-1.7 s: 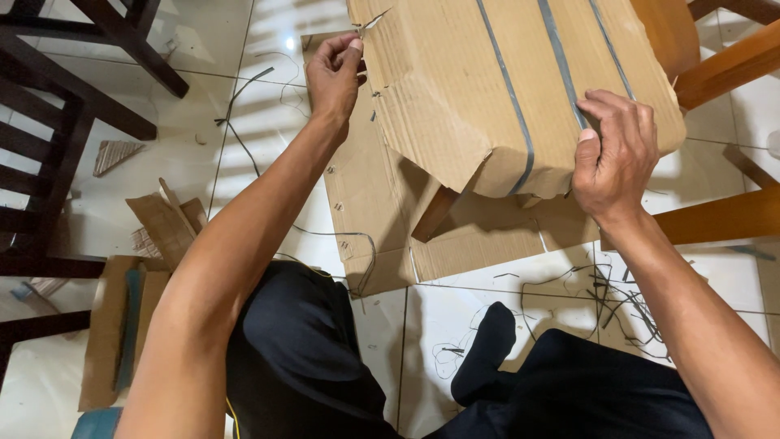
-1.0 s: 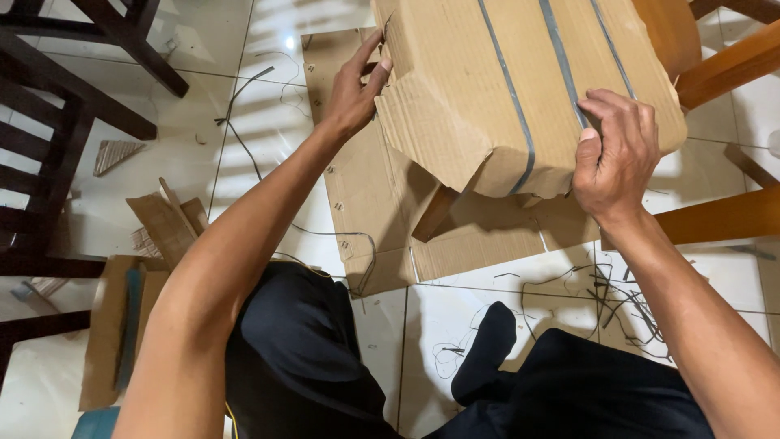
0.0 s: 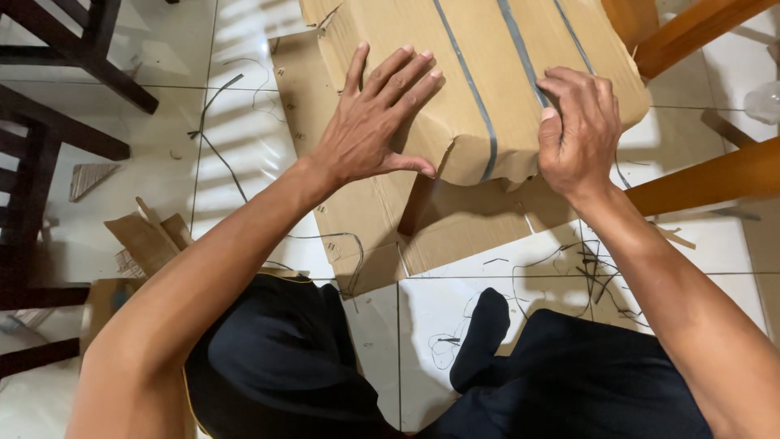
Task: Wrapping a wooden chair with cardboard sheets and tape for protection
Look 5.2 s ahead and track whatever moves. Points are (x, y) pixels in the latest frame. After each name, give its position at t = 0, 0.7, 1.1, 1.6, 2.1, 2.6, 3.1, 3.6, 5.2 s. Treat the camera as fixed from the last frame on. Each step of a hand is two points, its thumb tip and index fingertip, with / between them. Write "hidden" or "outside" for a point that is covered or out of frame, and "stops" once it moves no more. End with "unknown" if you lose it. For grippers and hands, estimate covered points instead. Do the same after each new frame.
wooden chair wrapped in cardboard: (475, 76) (485, 76) (485, 68) (499, 59) (500, 62) (489, 69) (494, 69) (492, 71) (524, 100)
left hand: (439, 181)/(442, 74) (460, 168)/(455, 84) (453, 172)/(460, 83) (452, 172)/(465, 78) (443, 178)/(467, 85) (451, 131)/(460, 76) (455, 149)/(460, 83) (447, 160)/(458, 87) unknown
right hand: (547, 112)/(539, 81) (558, 113)/(550, 83) (558, 116)/(554, 84) (450, 175)/(433, 170) (460, 167)/(452, 171) (430, 197)/(422, 199) (441, 157)/(491, 108) (442, 151)/(482, 112) (448, 176)/(477, 147)

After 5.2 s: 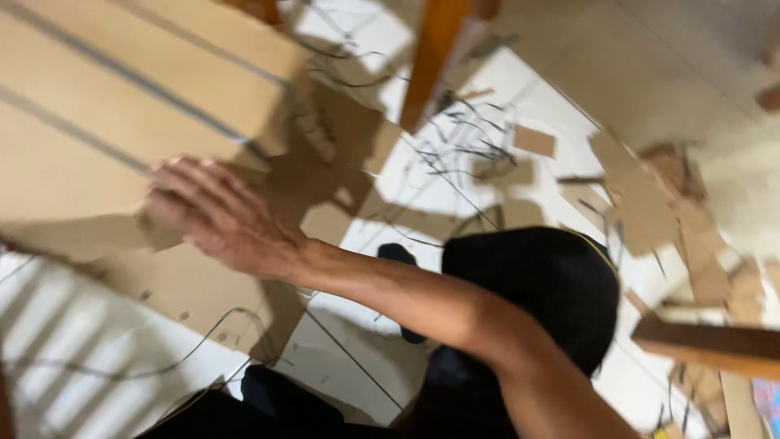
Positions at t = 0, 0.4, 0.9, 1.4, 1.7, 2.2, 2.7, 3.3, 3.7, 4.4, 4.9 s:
wooden chair wrapped in cardboard: (140, 110) (102, 124) (66, 137) (41, 146) (4, 156) (4, 176) outside outside outside (2, 288) outside
large flat cardboard sheet: (207, 268) (207, 268) (207, 268) (207, 268) (207, 268) (207, 268) (207, 268) (187, 294) (190, 283) (121, 303) (121, 303)
long dark plastic string: (171, 366) (171, 366) (171, 366) (171, 366) (171, 366) (171, 366) (171, 366) (171, 366) (171, 366) (171, 366) (364, 296)
right hand: (186, 220)/(152, 189) (340, 244)/(333, 222) (324, 264)/(306, 239) (205, 135)/(223, 154) (130, 153)/(201, 110) (148, 149)/(197, 129) (168, 150)/(231, 101) (190, 85)/(231, 46) (243, 35)/(276, 57) (217, 101)/(245, 72) (350, 323)/(340, 318)

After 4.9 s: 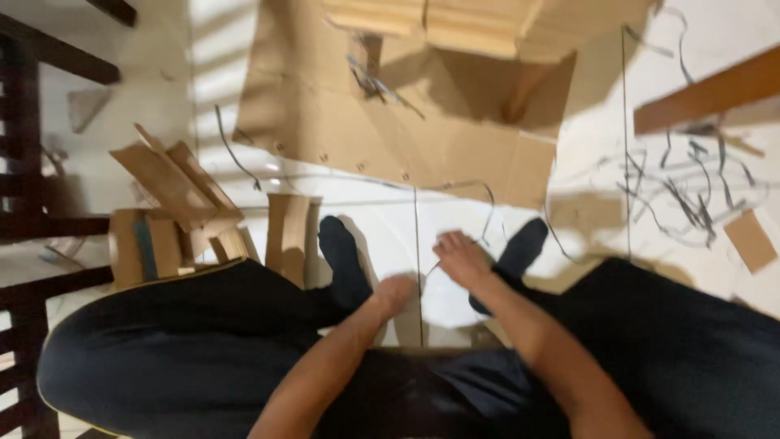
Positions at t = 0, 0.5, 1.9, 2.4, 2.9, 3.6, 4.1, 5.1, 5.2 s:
curled cardboard piece with clear tape: (288, 234) (288, 234) (288, 234) (316, 222) (416, 215) (478, 216) (338, 183) (346, 160) (346, 160)
folded plain cardboard piece: (162, 179) (162, 179) (162, 179) (162, 179) (162, 179) (162, 179) (162, 179) (261, 124) (299, 120)
long dark plastic string: (457, 250) (406, 86) hidden (612, 91) (540, 174) (549, 230) (451, 213) (434, 199) (450, 197)
left hand: (413, 292)/(414, 280) (216, 65)/(236, 85) (277, 209)/(265, 209) (328, 219)/(318, 219) (383, 164)/(402, 154) (444, 203)/(436, 188) (322, 173)/(314, 168) (275, 161)/(272, 156) (300, 160)/(292, 160)
right hand: (442, 261)/(438, 250) (560, 97)/(557, 110) unknown

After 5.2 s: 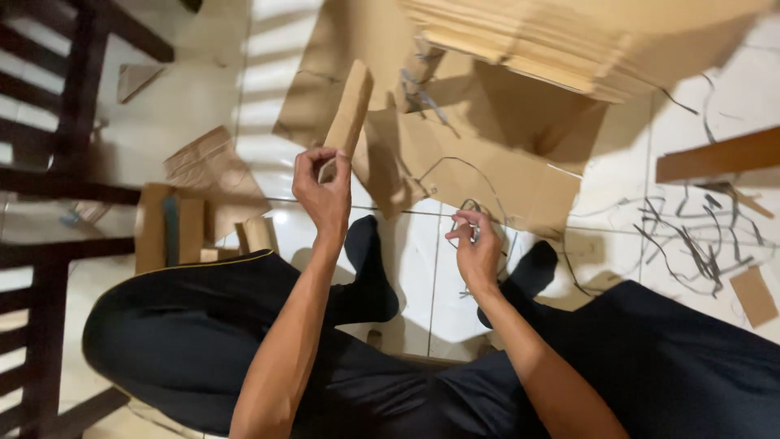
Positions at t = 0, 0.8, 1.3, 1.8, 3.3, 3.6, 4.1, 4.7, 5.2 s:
wooden chair wrapped in cardboard: (555, 37) (555, 37) (555, 37) (555, 37) outside outside outside stops
large flat cardboard sheet: (445, 116) (445, 116) (445, 116) (445, 116) (445, 116) (401, 156) (413, 157) stops
folded plain cardboard piece: (347, 116) (466, 182) (491, 211) (486, 216) (497, 136) (497, 136) (476, 244) (484, 157) (492, 155)
long dark plastic string: (478, 205) (475, 237) (432, 242) stops
left hand: (339, 155)/(332, 153) (457, 190)/(474, 179) (499, 223)/(517, 216) (509, 230)/(515, 213) (391, 56)/(386, 46) (382, 108)/(378, 91) (478, 255)/(473, 229) (475, 177)/(452, 150) (481, 169)/(454, 140)
right hand: (462, 225)/(457, 216) (456, 261)/(459, 241) (476, 236)/(514, 205) (478, 239)/(490, 231) (526, 106)/(536, 98) (479, 164)/(480, 161) (525, 217)/(511, 208) (521, 156)/(513, 149) (480, 180)/(494, 172)

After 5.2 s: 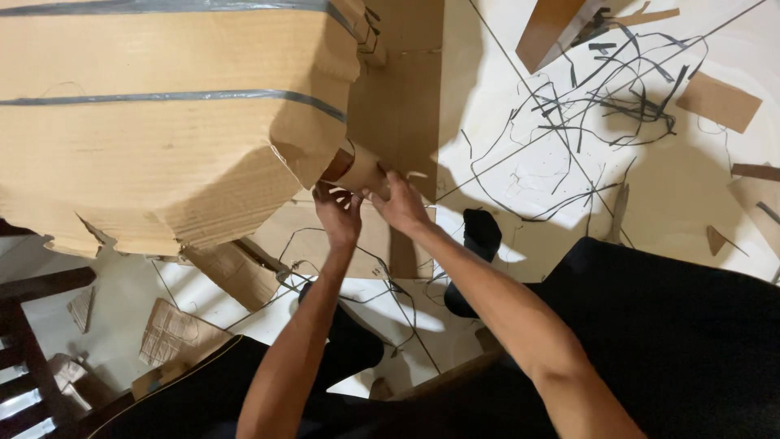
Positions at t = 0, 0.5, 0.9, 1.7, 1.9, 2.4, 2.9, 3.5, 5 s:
curled cardboard piece with clear tape: (238, 273) (238, 273) (238, 273) (238, 273) (238, 273) (238, 273) (238, 273) (238, 273) (182, 263)
folded plain cardboard piece: (362, 173) (358, 175) (360, 178) (358, 178) (358, 184) stops
left hand: (367, 186)/(331, 178) (368, 190)/(349, 181) (370, 195)/(350, 186) (377, 167)/(358, 159) (377, 164)/(369, 155) (324, 250)/(291, 233) (300, 275)/(284, 268) (301, 280)/(289, 274) (205, 280)/(194, 277)
right hand: (369, 198)/(382, 179) (363, 204)/(377, 171) (368, 201)/(372, 174) (374, 204)/(382, 178) (403, 234)/(407, 204) (422, 246)/(419, 221) stops

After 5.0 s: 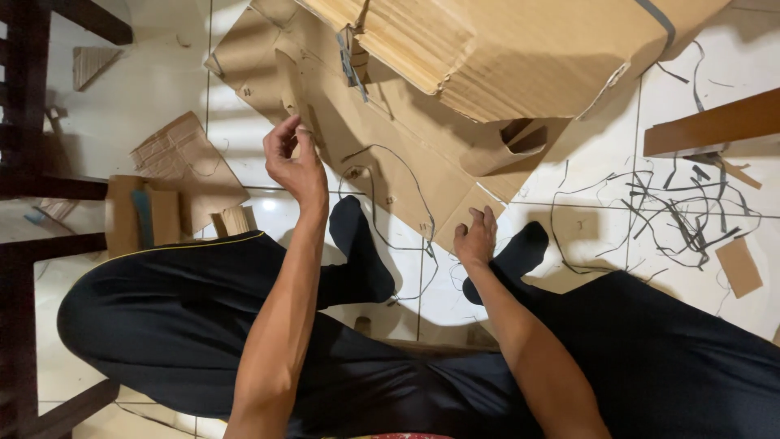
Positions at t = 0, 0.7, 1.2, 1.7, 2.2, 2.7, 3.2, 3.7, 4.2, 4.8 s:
curled cardboard piece with clear tape: (292, 95) (362, 128) (378, 138) (402, 173) (418, 180) (411, 193) (416, 189) (427, 173) stops
left hand: (302, 127)/(298, 117) (303, 129)/(300, 117) (320, 132)/(317, 119) (341, 145)/(344, 130) (384, 180)/(374, 166) (380, 188)/(367, 157) (389, 177)/(374, 147) (517, 155)/(491, 146) (494, 156)/(471, 152) (467, 135)/(468, 146)
right hand: (460, 227)/(470, 210) (461, 228)/(471, 211) (461, 228)/(471, 211) (449, 182)/(453, 192) (460, 188)/(461, 196) (478, 163)/(506, 153) (470, 147)/(505, 136) (471, 154)/(503, 139) (465, 159)/(470, 158) (446, 163)/(457, 154)

